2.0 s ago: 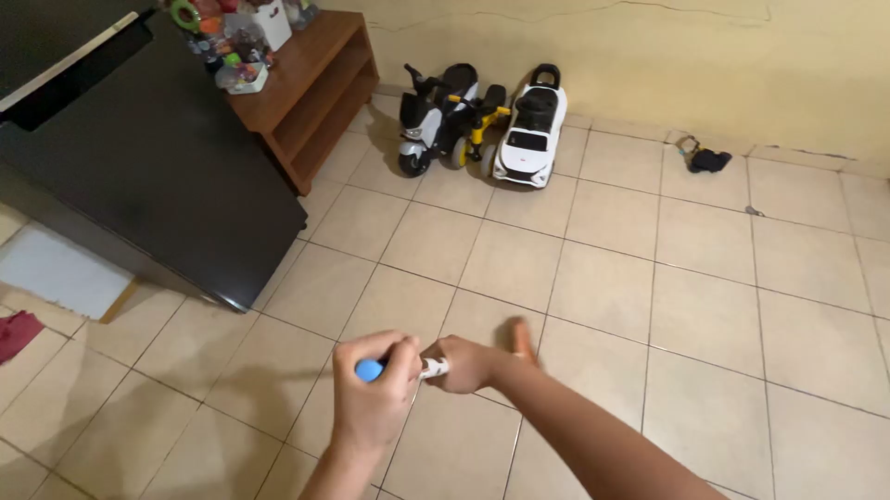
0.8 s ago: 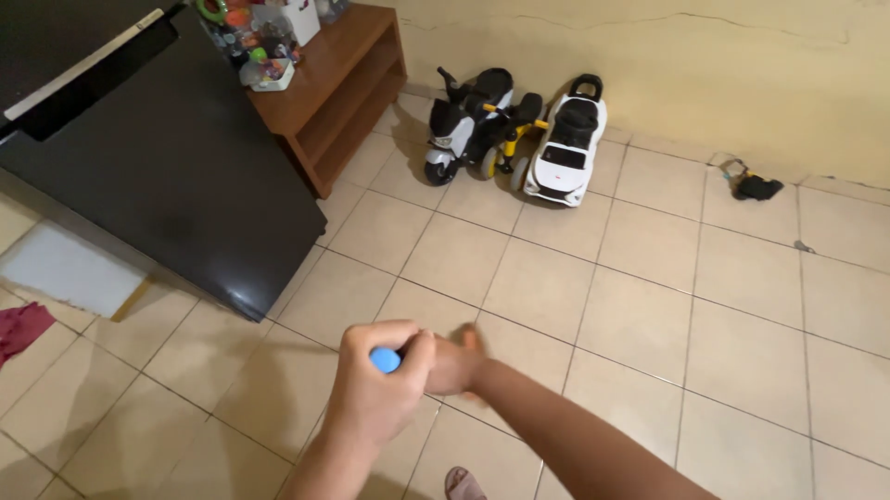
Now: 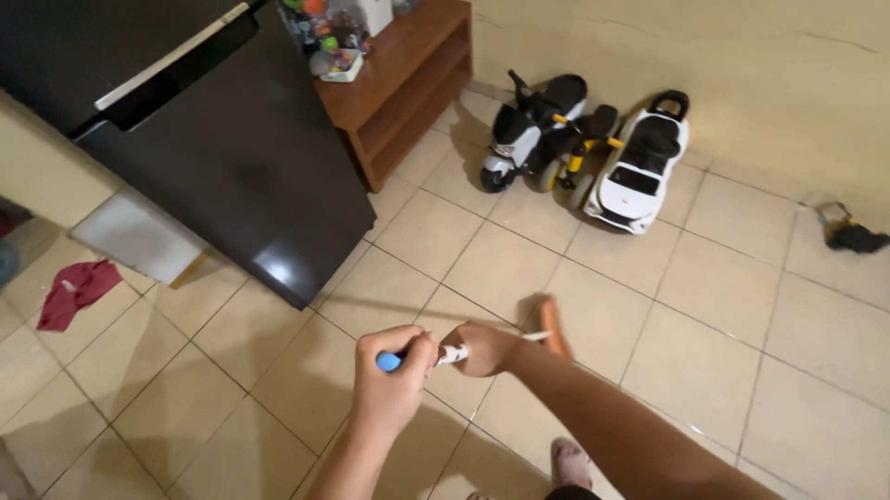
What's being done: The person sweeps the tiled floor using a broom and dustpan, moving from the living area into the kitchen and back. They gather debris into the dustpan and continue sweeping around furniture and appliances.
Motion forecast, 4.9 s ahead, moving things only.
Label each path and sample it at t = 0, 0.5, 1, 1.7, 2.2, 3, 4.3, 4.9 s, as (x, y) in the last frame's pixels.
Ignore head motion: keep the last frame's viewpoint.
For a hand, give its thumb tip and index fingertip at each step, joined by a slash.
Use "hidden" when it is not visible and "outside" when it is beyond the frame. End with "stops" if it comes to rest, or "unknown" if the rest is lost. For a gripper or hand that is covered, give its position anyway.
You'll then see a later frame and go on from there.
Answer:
broom with blue-capped handle and orange head: (453, 354) (493, 228) (509, 234) (401, 187) (358, 195) (375, 121) (347, 30) outside
left hand: (429, 335)/(426, 368) (532, 201)/(530, 211) (502, 190)/(507, 212) (376, 106)/(383, 133) (378, 148)/(378, 161) (351, 68)/(362, 77) outside outside
right hand: (454, 359)/(448, 362) (423, 278)/(415, 287) (498, 266)/(497, 265) (398, 235)/(401, 238) (351, 233)/(343, 240) (379, 163)/(367, 168) (337, 91)/(338, 110) (436, 34)/(422, 36)

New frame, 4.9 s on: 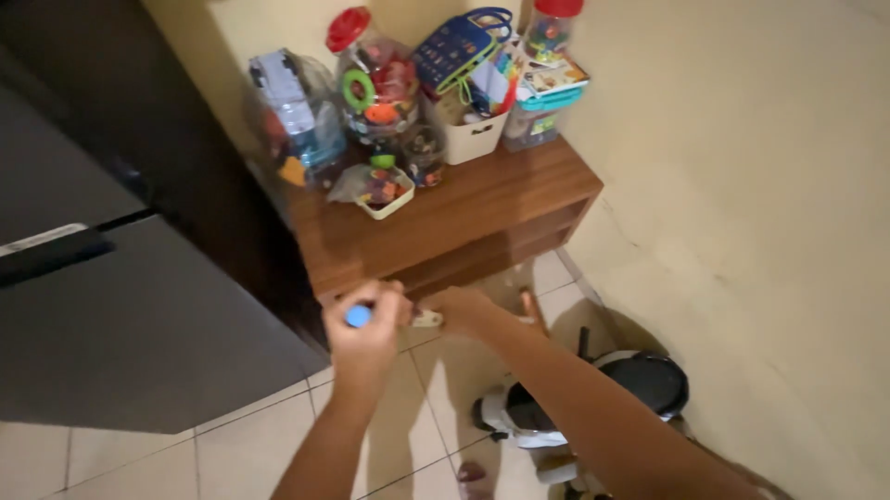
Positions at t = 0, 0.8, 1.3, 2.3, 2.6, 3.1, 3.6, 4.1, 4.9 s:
broom with blue-capped handle and orange head: (427, 318) (187, 418) outside outside outside outside outside hidden hidden
left hand: (399, 288)/(402, 314) (200, 399)/(210, 426) outside outside unknown
right hand: (440, 325)/(421, 312) (205, 452)/(235, 453) outside outside outside outside outside outside outside

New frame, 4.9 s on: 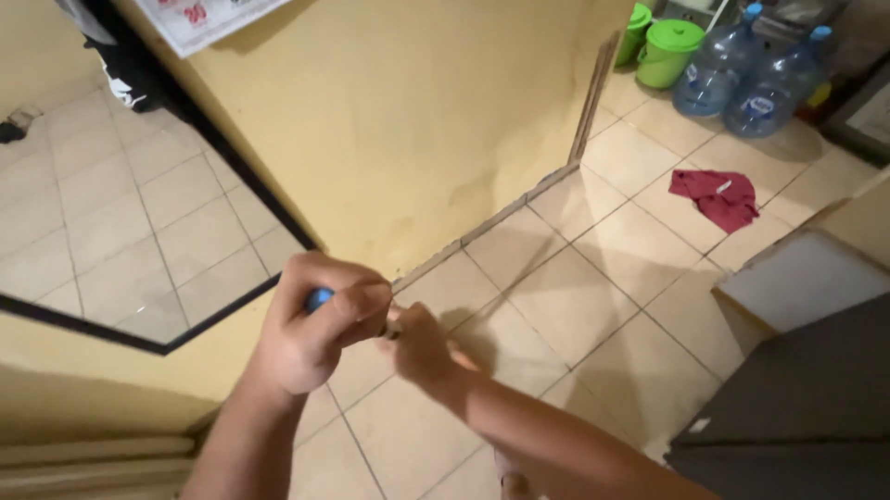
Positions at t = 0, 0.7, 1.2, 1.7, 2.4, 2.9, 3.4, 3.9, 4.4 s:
broom with blue-capped handle and orange head: (391, 331) (453, 210) (385, 149) (408, 118) (485, 163) (580, 93) (656, 123) (692, 89) (663, 61)
left hand: (373, 295)/(348, 334) (456, 187)/(454, 198) (410, 64)/(388, 82) (393, 49)/(389, 65) (481, 90)/(456, 104) (615, 59)/(593, 55) (703, 59)/(680, 74) (740, 9)/(730, 15) (720, 14)/(699, 20)
right hand: (377, 335)/(372, 323) (440, 220)/(443, 226) (369, 162)/(373, 169) (403, 142)/(411, 152) (492, 198)/(492, 194) (557, 121)/(559, 120) (627, 157)/(621, 146) (651, 127)/(651, 130) (629, 113)/(629, 114)

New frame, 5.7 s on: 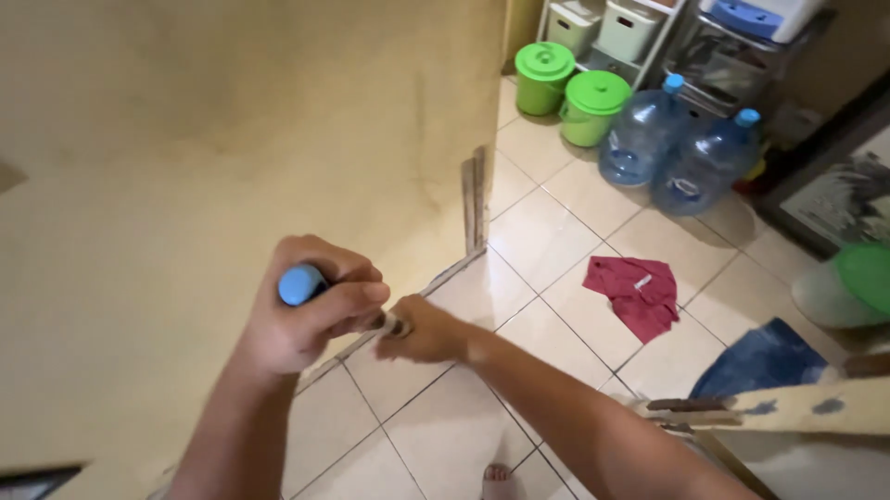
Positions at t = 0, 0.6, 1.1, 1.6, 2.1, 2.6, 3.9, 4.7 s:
broom with blue-capped handle and orange head: (394, 325) (322, 338) (146, 416) (270, 283) (440, 168) (483, 156) (537, 109) (609, 14)
left hand: (375, 286)/(323, 312) (325, 354)/(305, 372) (74, 366)/(75, 402) (256, 294)/(226, 313) (459, 156)/(434, 168) (513, 87)/(494, 111) (568, 47)/(549, 60) outside
right hand: (377, 345)/(389, 346) (357, 336)/(354, 336) (173, 405)/(182, 415) (269, 308)/(274, 300) (411, 207)/(416, 192) (461, 172)/(462, 166) (515, 129)/(520, 146) (568, 71)/(571, 84)

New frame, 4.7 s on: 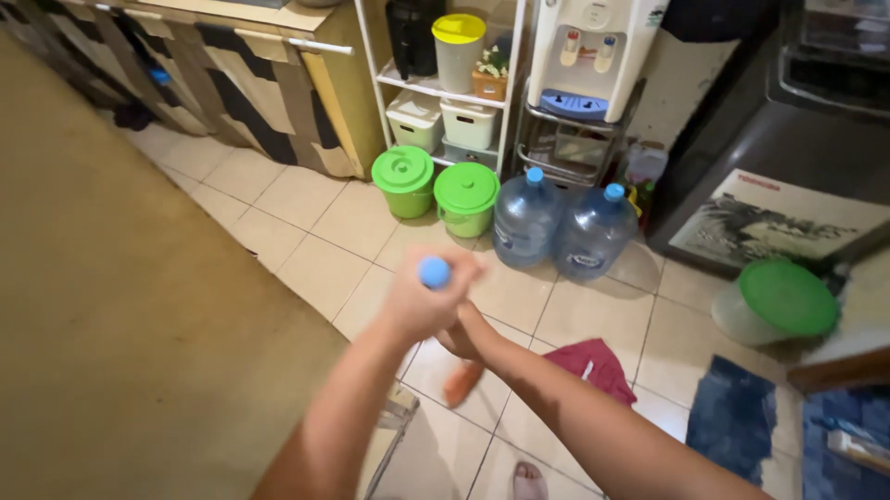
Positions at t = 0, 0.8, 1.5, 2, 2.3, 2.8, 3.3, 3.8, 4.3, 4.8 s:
broom with blue-capped handle and orange head: (437, 276) (475, 218) (419, 204) (364, 126) (379, 158) (374, 122) (382, 139) (312, 151) (264, 128) (235, 111)
left hand: (483, 265)/(470, 286) (515, 195)/(499, 214) (415, 134)/(406, 161) (391, 72)/(384, 100) (341, 93)/(357, 117) (399, 56)/(402, 78) (370, 31)/(362, 57) (292, 61)/(291, 87) (275, 70)/(268, 98) (192, 10)/(195, 32)
right hand: (417, 320)/(427, 329) (424, 254)/(430, 259) (407, 232)/(410, 231) (359, 166)/(351, 165) (382, 196)/(391, 194) (366, 170)/(372, 167) (371, 200)/(385, 196) (310, 199)/(304, 200) (285, 184)/(271, 180) (237, 166)/(239, 171)

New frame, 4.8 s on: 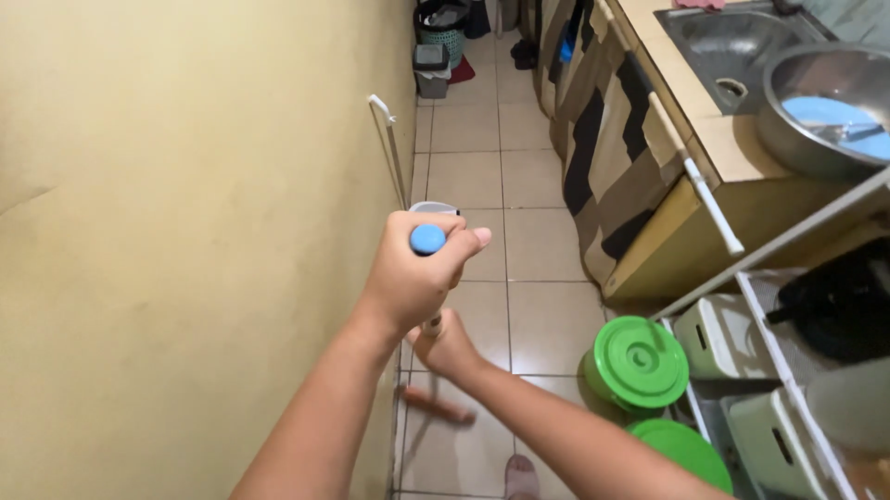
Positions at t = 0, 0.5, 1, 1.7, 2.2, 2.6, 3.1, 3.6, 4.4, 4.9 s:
broom with blue-capped handle and orange head: (432, 324) (479, 238) (440, 162) (433, 132) (455, 115) (477, 123) (532, 87) (556, 67) (530, 38) (498, 42)
left hand: (480, 238)/(443, 272) (518, 216)/(487, 228) (478, 72)/(446, 89) (472, 44)/(443, 53) (460, 55)/(445, 70) (479, 17)/(471, 39) (565, 47)/(543, 60) outside/(563, 10) outside (446, 19)/(447, 3)
right hand: (407, 326)/(406, 328) (458, 258)/(459, 251) (419, 189)/(419, 196) (421, 162)/(421, 166) (440, 141)/(445, 145) (470, 161)/(476, 173) (509, 102)/(504, 113) (532, 98)/(530, 99) (512, 84)/(518, 88) (485, 47)/(495, 53)

